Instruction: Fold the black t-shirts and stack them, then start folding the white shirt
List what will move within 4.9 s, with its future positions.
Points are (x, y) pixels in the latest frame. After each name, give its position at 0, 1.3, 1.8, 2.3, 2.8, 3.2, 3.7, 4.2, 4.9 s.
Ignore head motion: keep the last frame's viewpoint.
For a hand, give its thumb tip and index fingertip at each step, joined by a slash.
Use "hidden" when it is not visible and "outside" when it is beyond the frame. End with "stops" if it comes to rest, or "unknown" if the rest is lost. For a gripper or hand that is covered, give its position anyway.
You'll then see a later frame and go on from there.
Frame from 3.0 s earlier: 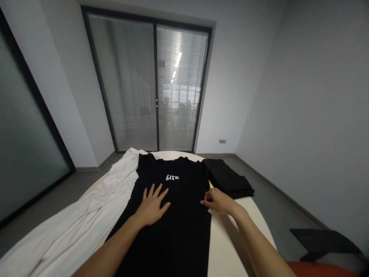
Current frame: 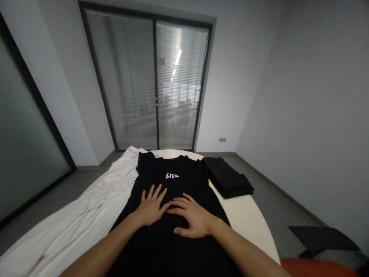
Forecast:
left hand: (169, 204)/(166, 190) (134, 174)/(135, 166) (133, 172)/(132, 169) (116, 168)/(113, 166) (132, 165)/(129, 165) unknown

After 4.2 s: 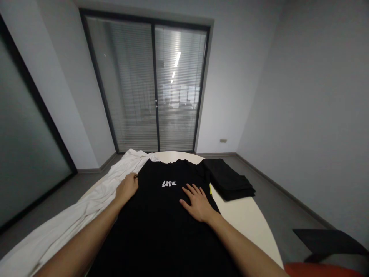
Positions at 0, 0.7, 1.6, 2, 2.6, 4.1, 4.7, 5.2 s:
black t-shirt with white and yellow print: (168, 217) (168, 217) (165, 209) (164, 208) (164, 209) (168, 213) stops
left hand: (137, 178)/(138, 176) (135, 178)/(135, 176) (135, 180)/(139, 177) (135, 180)/(137, 178) (135, 179)/(137, 177) (167, 187)/(164, 179) stops

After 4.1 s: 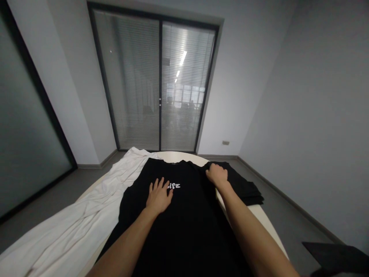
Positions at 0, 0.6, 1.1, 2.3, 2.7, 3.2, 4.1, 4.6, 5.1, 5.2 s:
left hand: (171, 190)/(169, 182) (171, 190)/(169, 181) (171, 190)/(169, 181) (171, 190)/(169, 181) (171, 190)/(169, 181) (171, 190)/(169, 181) (165, 190)/(162, 181) (138, 184)/(137, 178) (144, 187)/(147, 179) (144, 189)/(147, 180)
right hand: (210, 170)/(212, 170) (207, 165)/(216, 164) (217, 165)/(220, 163) (189, 186)/(193, 182) (182, 180)/(186, 173) (185, 178)/(192, 172) (183, 181)/(186, 175) (181, 184)/(184, 177) stops

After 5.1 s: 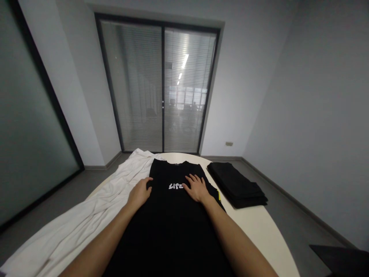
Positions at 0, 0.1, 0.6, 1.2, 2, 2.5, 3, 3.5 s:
black t-shirt with white and yellow print: (176, 219) (176, 218) (180, 216) (182, 217) (183, 217) (184, 212) (183, 217) (182, 221)
left hand: (149, 187)/(151, 179) (149, 188)/(151, 180) (163, 189)/(166, 184) (166, 206)/(166, 198) (152, 195)/(154, 190) (161, 183)/(164, 183) (156, 201)/(153, 198) (152, 207)/(149, 206)
right hand: (183, 184)/(186, 177) (182, 184)/(185, 177) (167, 174)/(167, 170) (167, 180)/(167, 172) (199, 176)/(195, 172) (205, 177)/(204, 170) (181, 187)/(177, 182) (158, 219)/(153, 216)

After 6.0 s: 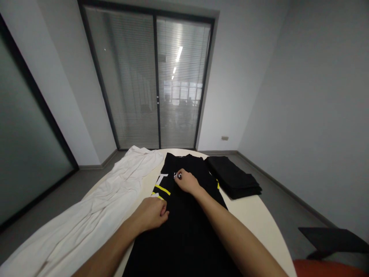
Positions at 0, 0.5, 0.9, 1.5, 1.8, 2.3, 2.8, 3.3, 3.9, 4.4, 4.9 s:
left hand: (168, 213)/(161, 216) (171, 209)/(170, 209) (162, 232)/(169, 232) (173, 243)/(176, 244) (174, 241)/(177, 241) (174, 252)/(182, 238) (174, 265)/(177, 245) (183, 251)/(177, 238) (155, 183)/(157, 186) (156, 184)/(157, 185) (157, 190)/(157, 180)
right hand: (176, 179)/(177, 176) (173, 178)/(171, 173) (176, 181)/(172, 173) (174, 180)/(171, 178) (175, 179)/(171, 177) (175, 181)/(172, 177) (174, 181)/(172, 174) (171, 183)/(173, 173) (159, 243)/(158, 240) outside/(153, 276) (156, 266)/(153, 260)

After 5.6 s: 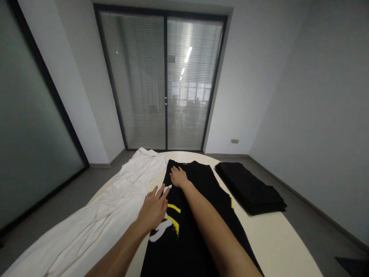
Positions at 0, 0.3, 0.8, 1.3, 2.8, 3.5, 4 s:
black t-shirt with white and yellow print: (193, 220) (193, 219) (194, 224) (194, 229) (188, 229) (191, 226) (193, 228)
left hand: (165, 200)/(169, 189) (165, 200)/(168, 188) (166, 201)/(169, 189) (173, 210)/(176, 196) (169, 212)/(174, 199) (183, 214)/(182, 199) (188, 224)/(185, 204)
right hand: (170, 173)/(170, 168) (170, 171)/(170, 165) (185, 174)/(186, 170) (213, 183)/(210, 177) (201, 190)/(199, 186) (205, 184)/(203, 182) (210, 197)/(215, 192)

